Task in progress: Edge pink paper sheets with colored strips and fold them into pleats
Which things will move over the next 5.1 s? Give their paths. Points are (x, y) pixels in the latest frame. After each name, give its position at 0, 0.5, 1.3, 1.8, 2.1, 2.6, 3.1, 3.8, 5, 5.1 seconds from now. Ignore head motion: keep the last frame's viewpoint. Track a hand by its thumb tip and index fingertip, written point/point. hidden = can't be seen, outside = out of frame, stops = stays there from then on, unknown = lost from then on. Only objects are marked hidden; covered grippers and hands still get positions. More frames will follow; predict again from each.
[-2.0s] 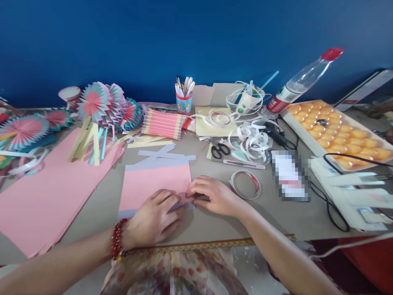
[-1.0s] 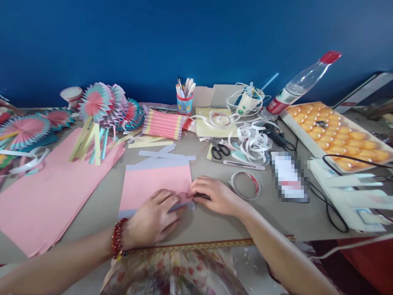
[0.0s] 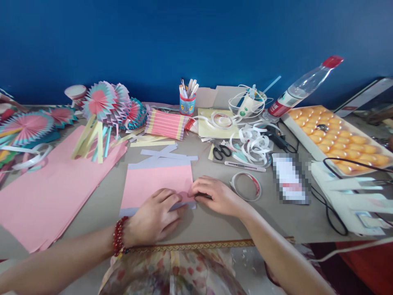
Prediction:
short lavender paper strip: hidden hidden hidden hidden (169, 212) (200, 213) (207, 208) (211, 210) (202, 176) (203, 173)
left hand: (180, 219)/(187, 210) (181, 220)/(188, 209) (180, 219)/(187, 211) (164, 205)/(168, 204) (165, 205)/(167, 205) (184, 212)/(190, 208) (189, 216)/(195, 203) (185, 213)/(193, 207) (181, 201)/(187, 185) (179, 193)/(182, 175)
right hand: (196, 197)/(190, 198) (194, 200)/(191, 198) (195, 198)/(190, 199) (189, 219)/(187, 198) (189, 206)/(186, 198) (209, 198)/(204, 185) (212, 201)/(209, 200) (223, 206)/(219, 206) (202, 191)/(193, 183) (203, 190)/(194, 181)

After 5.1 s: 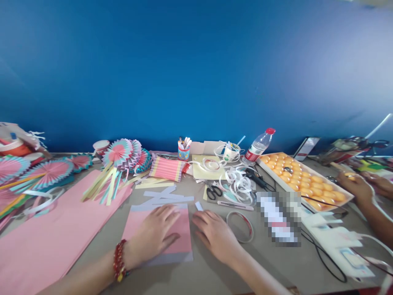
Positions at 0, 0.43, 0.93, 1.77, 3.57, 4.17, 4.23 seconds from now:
pink paper sheet with lavender edges: (158, 232) (158, 232) (162, 236) (188, 182) (154, 178) (158, 184) (159, 183)
black-handled scissors: (213, 191) (213, 191) (213, 191) hidden (203, 206) (192, 211) (191, 211)
left hand: (179, 234)/(182, 215) (177, 230)/(181, 207) (179, 227)/(179, 200) (176, 220)/(181, 199) (166, 186)/(170, 192) (171, 186)/(178, 186) (171, 187)/(179, 188)
right hand: (201, 231)/(193, 222) (194, 232)/(187, 215) (186, 219)/(185, 200) (221, 180)/(222, 180) (200, 206)/(202, 206) (189, 221)/(194, 217) (188, 221)/(193, 218)

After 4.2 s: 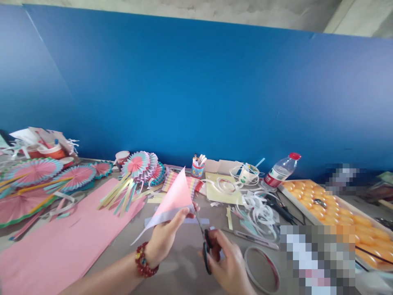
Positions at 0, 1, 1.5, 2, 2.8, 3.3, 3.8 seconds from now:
black-handled scissors: (204, 239) (203, 238) (204, 238) (204, 238) (213, 237) (212, 238) (220, 236)
left hand: (185, 208)/(192, 209) (185, 211)/(194, 218) (186, 211)/(194, 215) (186, 210)/(195, 216) (187, 210)/(194, 219) unknown
right hand: (201, 251)/(207, 248) (200, 248)/(208, 251) (201, 248)/(209, 251) (202, 248)/(210, 252) (207, 242)/(215, 248) (206, 246)/(212, 247) (213, 241)/(217, 237)

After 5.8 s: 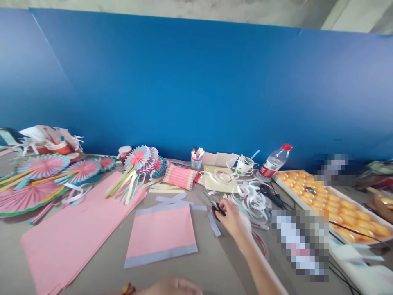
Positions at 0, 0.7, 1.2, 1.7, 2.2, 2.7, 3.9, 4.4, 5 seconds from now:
pink paper sheet with lavender edges: (162, 233) (171, 255) (172, 249) (178, 244) stops
black-handled scissors: (215, 206) (213, 206) (212, 208) (213, 201) (211, 195) stops
roll of double-sided tape: (255, 245) (255, 245) (255, 245) (255, 245) (255, 245) (255, 245) (250, 242) (202, 202) (198, 200)
short lavender paper strip: (214, 225) (214, 225) (214, 225) (210, 218) (199, 207) (196, 200) stops
left hand: (201, 276)/outside (182, 287)/(194, 261) (180, 265)/(194, 251) (188, 275)/(199, 244) (190, 274)/(198, 241) (190, 268)/(197, 234) (163, 240)/(172, 224) (197, 204)/(197, 198) (185, 198)/(185, 199)
right hand: (218, 210)/(221, 210) (216, 210)/(218, 209) (215, 210)/(216, 212) (213, 206)/(212, 209) (203, 214)/(197, 204) (203, 218)/(195, 211) (252, 254)/(251, 257) (209, 217)/(208, 219) (203, 218)/(199, 220)

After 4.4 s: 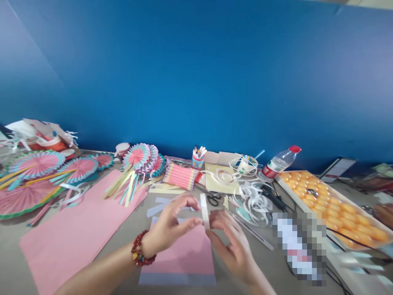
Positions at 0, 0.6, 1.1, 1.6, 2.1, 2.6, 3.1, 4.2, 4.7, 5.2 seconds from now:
roll of double-sided tape: (205, 213) (200, 210) (202, 217) (223, 226) (222, 225) (219, 221) (220, 218) stops
left hand: (200, 219)/(199, 210) (187, 209)/(187, 210) (178, 215)/(177, 219) (156, 218)/(153, 223) (153, 223)/(152, 229) (150, 222)/(151, 227) (149, 218)/(151, 223) stops
right hand: (212, 230)/(211, 233) (205, 230)/(201, 232) (201, 227)/(204, 231) (218, 228)/(215, 227) (214, 228)/(213, 232) (210, 225)/(210, 229) (208, 223)/(209, 229) stops

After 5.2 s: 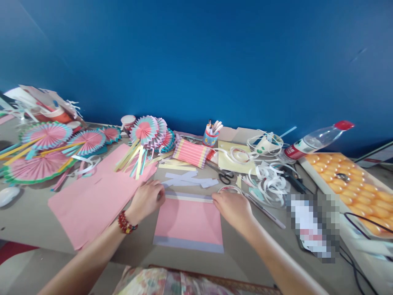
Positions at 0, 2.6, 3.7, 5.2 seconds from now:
roll of double-sided tape: (230, 194) (230, 194) (236, 198) (249, 212)
left hand: (161, 194)/(162, 196) (204, 233)/(214, 207) (210, 232)/(212, 212) (211, 236)/(210, 214)
right hand: (217, 199)/(219, 204) (221, 201)/(218, 202) (225, 204)/(222, 201) (242, 215)/(235, 206)

